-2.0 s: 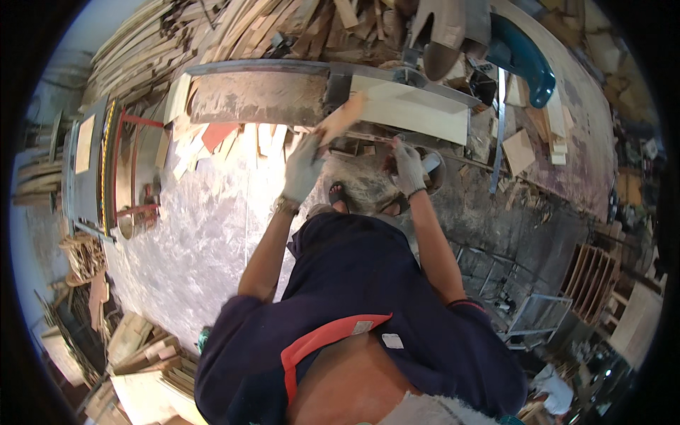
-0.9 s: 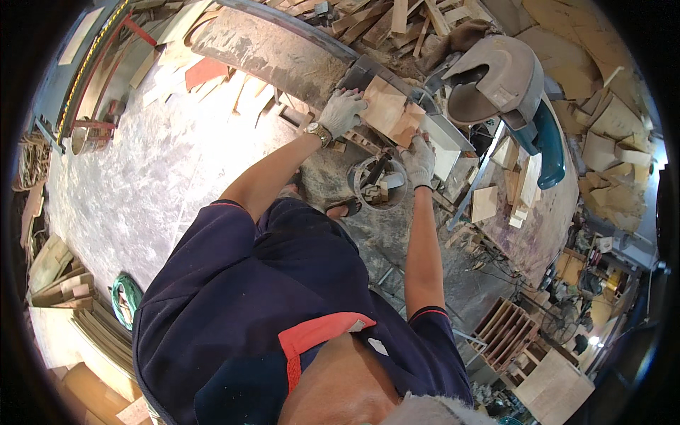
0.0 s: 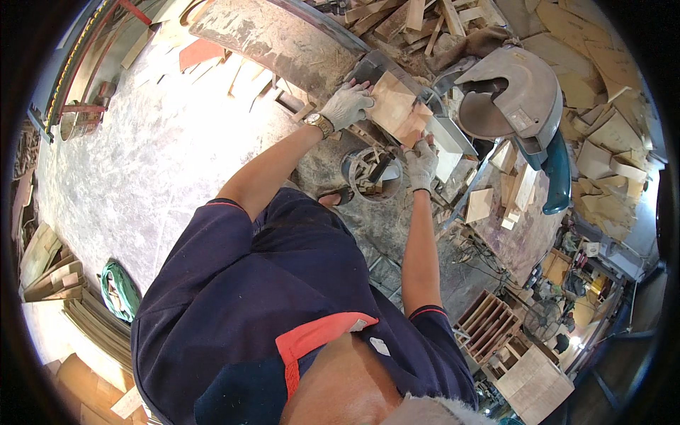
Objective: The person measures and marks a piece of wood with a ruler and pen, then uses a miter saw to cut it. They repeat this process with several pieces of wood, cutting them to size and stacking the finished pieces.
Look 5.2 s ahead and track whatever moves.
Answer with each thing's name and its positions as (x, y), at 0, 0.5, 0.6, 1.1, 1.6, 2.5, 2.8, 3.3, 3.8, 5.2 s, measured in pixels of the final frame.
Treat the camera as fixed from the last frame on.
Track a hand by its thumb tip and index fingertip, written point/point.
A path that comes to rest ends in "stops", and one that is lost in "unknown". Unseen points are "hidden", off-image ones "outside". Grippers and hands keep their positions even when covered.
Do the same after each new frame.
square wood board with dark knot: (399, 108) (400, 109) (400, 109) (398, 109) (384, 104) stops
plain pale wood board: (444, 147) (445, 149) (445, 150) (442, 149) (430, 140) (428, 142) (418, 131) hidden hidden hidden
miter saw head with teal handle: (523, 108) (523, 108) (523, 108) (523, 108) (523, 108) (497, 132) (474, 139) (470, 137) (468, 138) (458, 150)
left hand: (365, 118)/(372, 103) (364, 117)/(372, 102) (365, 115)/(374, 102) (384, 116)/(395, 103) (368, 108)/(382, 96) (369, 107)/(384, 95) (371, 108)/(386, 96) (371, 111)/(386, 96) stops
right hand: (402, 149)/(419, 132) (402, 149)/(419, 130) (402, 148)/(419, 130) (402, 149)/(418, 130) (426, 163)/(437, 160) (504, 172)/(513, 164) (448, 189)/(459, 184) (441, 189)/(451, 185) (441, 189)/(450, 186) (430, 194)/(440, 192)

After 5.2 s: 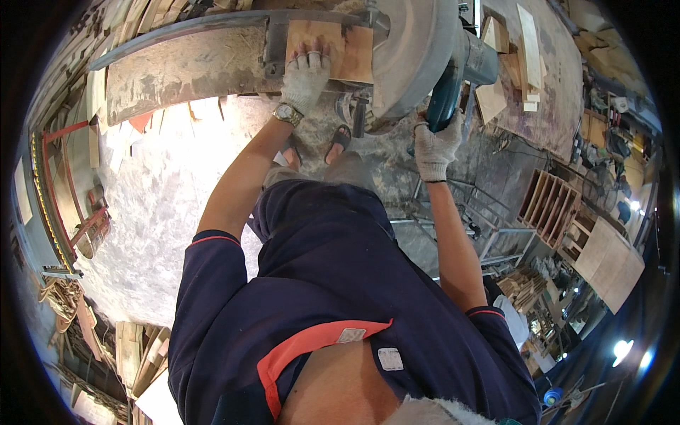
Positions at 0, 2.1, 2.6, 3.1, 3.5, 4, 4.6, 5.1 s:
square wood board with dark knot: (329, 51) (347, 127) (364, 123) (304, 127) (258, 132) (288, 71) (333, 52) (338, 47)
plain pale wood board: hidden (399, 64) (399, 64) (396, 60) (356, 58) (343, 50) (336, 48) hidden
pale square wood piece: hidden (384, 137) (462, 103) (496, 91) stops
miter saw head with teal handle: (433, 58) (545, 58) stops
left hand: (316, 67)/(324, 43) (348, 133)/(352, 134) (343, 128)/(341, 131) (275, 144)/(283, 143) (230, 154)/(239, 151) (270, 93)/(261, 91) (301, 80)/(290, 64) (311, 74)/(298, 59)
right hand: (427, 119)/(437, 112) (393, 140)/(392, 138) (475, 119)/(472, 117) (408, 73)/(408, 67) (381, 73)/(381, 64) (363, 67)/(378, 61) (359, 90)/(378, 69) (369, 80)/(376, 68)

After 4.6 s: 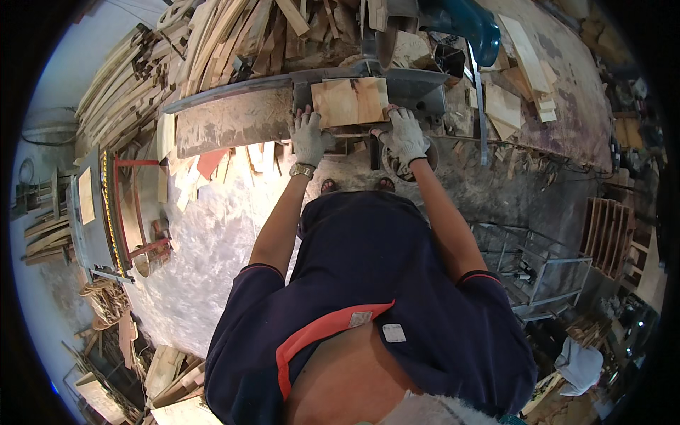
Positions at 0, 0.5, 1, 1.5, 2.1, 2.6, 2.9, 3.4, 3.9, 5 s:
square wood board with dark knot: (350, 102) (354, 98) (353, 99) (353, 98) (383, 125) (405, 122) (437, 115) (404, 129) (346, 171) (399, 165)
plain pale wood board: (350, 98) hidden hidden hidden (381, 133) (398, 139) (431, 136) (495, 100) (501, 98) (501, 98)
pale wood board: (525, 55) (525, 55) (525, 55) (525, 55) (525, 55) (525, 55) (525, 55) (525, 55) (526, 55) (448, 208)
left hand: (329, 129)/(318, 116) (336, 124)/(324, 112) (332, 124)/(323, 113) (329, 126)/(321, 120) (356, 147)/(354, 131) (396, 146)/(380, 121) (423, 136)/(412, 116) (381, 132)/(379, 129) (317, 178)/(324, 175) (369, 152)/(374, 151)
right hand: (377, 132)/(390, 111) (386, 122)/(390, 111) (386, 123)/(390, 111) (383, 122)/(388, 110) (417, 124)/(403, 131) (436, 132)/(421, 129) (462, 129)/(451, 134) (521, 113)/(522, 121) (526, 76)/(524, 78) (400, 127)/(405, 126)

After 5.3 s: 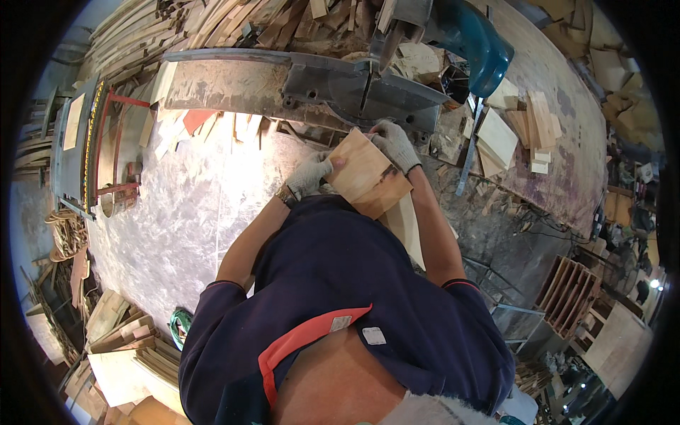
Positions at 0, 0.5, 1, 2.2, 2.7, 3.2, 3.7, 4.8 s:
square wood board with dark knot: (367, 172) (333, 127) (313, 99) (342, 93) (348, 91) (348, 92) (346, 93) (327, 85)
pale wood board: (403, 225) (393, 140) (381, 107) (389, 105) stops
left hand: (343, 160)/(344, 159) (299, 126)/(306, 125) (285, 102)/(290, 98) (308, 114)/(311, 98) (313, 111)/(312, 96) (316, 113)/(312, 99) (316, 114)/(312, 98) (301, 98)/(305, 72)
right hand: (369, 137)/(374, 132) (448, 149)/(460, 149) (390, 149)/(399, 146) (360, 126)/(370, 103) (374, 127)/(383, 106) (373, 127)/(383, 105) (371, 127)/(377, 108) (344, 112)/(346, 95)

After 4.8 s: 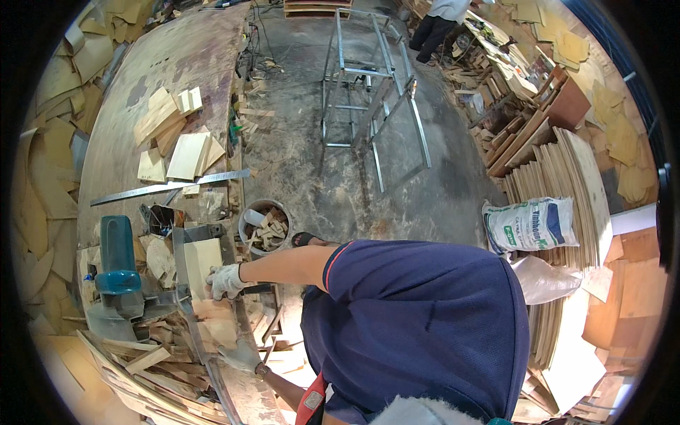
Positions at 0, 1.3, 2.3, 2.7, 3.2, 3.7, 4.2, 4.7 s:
square wood board with dark knot: (217, 322) (226, 320) (214, 311) (214, 308) (213, 307) (212, 307) (215, 307) (216, 311)
pale wood board: (203, 267) (205, 273) (205, 274) (209, 286) hidden hidden hidden hidden
miter saw head with teal handle: (117, 285) (117, 285) (128, 277) (165, 267) (170, 262) (173, 267) (182, 260) (191, 267)
left hand: (236, 338)/(215, 343) (247, 336)/(228, 337) (224, 319)/(212, 320) stops
right hand: (232, 299)/(217, 303) (226, 255)/(218, 248) (122, 260)/(116, 247) (212, 248)/(205, 241) (218, 243)/(210, 233) (221, 249)/(216, 240) (228, 240)/(222, 233) (235, 255)/(226, 241)

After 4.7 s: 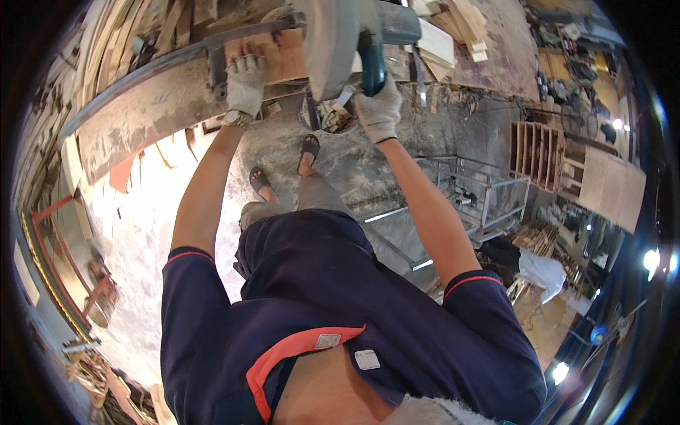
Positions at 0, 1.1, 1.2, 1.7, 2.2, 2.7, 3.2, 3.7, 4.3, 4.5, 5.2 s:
square wood board with dark knot: (266, 58) (274, 81) (263, 97) (290, 122) (357, 67) (362, 78) (327, 118) (335, 127) (243, 159) (202, 181) (184, 270)
pale wood board: hidden (359, 56) (359, 56) (336, 53) (426, 35) stops
square wood piece with drilled holes: hidden hidden (269, 95) (295, 135) (391, 94) (433, 64) stops
long tan wood planks: (467, 19) (467, 19) (467, 19) (467, 19) (467, 19) (467, 19) (457, 19) (472, 44) (406, 143) (348, 148) (136, 123)
miter saw head with teal handle: (348, 37) outside outside stops
left hand: (256, 70)/(256, 50) (260, 109)/(257, 82) (264, 135)/(255, 117) (297, 159)/(291, 143) (362, 92)/(357, 93) (361, 86)/(351, 94) (329, 127)/(320, 137) (335, 134)/(332, 143) (235, 168)/(248, 165) (196, 193)/(206, 184) (185, 284)/(192, 267)
right hand: (359, 90)/(374, 82) outside outside (372, 61)/(367, 61) (432, 76)/(407, 78) (447, 57)/(453, 62) (445, 38)/(454, 20) (481, 48)/(478, 45) (440, 164)/(429, 151) (385, 154)/(372, 134) (161, 117)/(145, 88)

